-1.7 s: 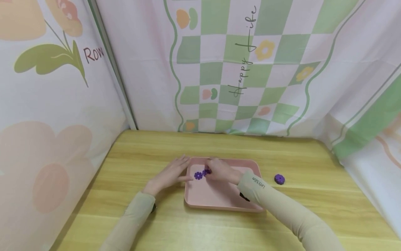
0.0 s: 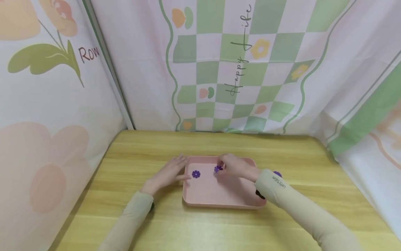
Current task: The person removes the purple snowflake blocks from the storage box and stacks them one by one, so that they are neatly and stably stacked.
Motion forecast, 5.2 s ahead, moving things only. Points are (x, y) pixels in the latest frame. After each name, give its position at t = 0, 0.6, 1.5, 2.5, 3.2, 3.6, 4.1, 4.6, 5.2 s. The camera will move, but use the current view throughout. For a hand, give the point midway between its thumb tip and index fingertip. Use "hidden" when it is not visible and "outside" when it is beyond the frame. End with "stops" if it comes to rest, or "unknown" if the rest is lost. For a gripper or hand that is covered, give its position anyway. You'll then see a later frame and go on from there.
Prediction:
purple snowflake block: (218, 168) (233, 166) (253, 164) (272, 170) (276, 175) stops
right hand: (226, 171) (240, 169) (261, 167) (281, 173) (285, 177) (285, 174) (275, 169) (261, 165) (245, 161)

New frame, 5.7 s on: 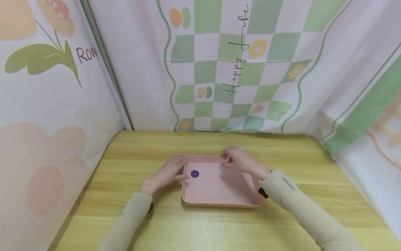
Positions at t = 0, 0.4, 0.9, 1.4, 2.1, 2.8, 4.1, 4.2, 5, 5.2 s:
right hand: (229, 161) (222, 163) (215, 166) (210, 169) (205, 173) (203, 174) (205, 174) (205, 173) (208, 174) (211, 173)

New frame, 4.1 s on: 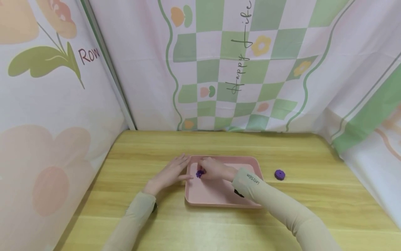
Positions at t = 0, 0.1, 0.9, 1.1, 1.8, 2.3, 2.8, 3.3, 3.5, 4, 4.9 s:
purple snowflake block: (200, 174) (200, 174) (202, 174) (205, 173) (220, 169) (234, 166) (245, 165) (256, 164) (259, 165) (271, 167) (280, 172)
right hand: (208, 174) (209, 174) (212, 174) (215, 173) (229, 171) (242, 168) (255, 167) (266, 167) (269, 167) (281, 169) (290, 174)

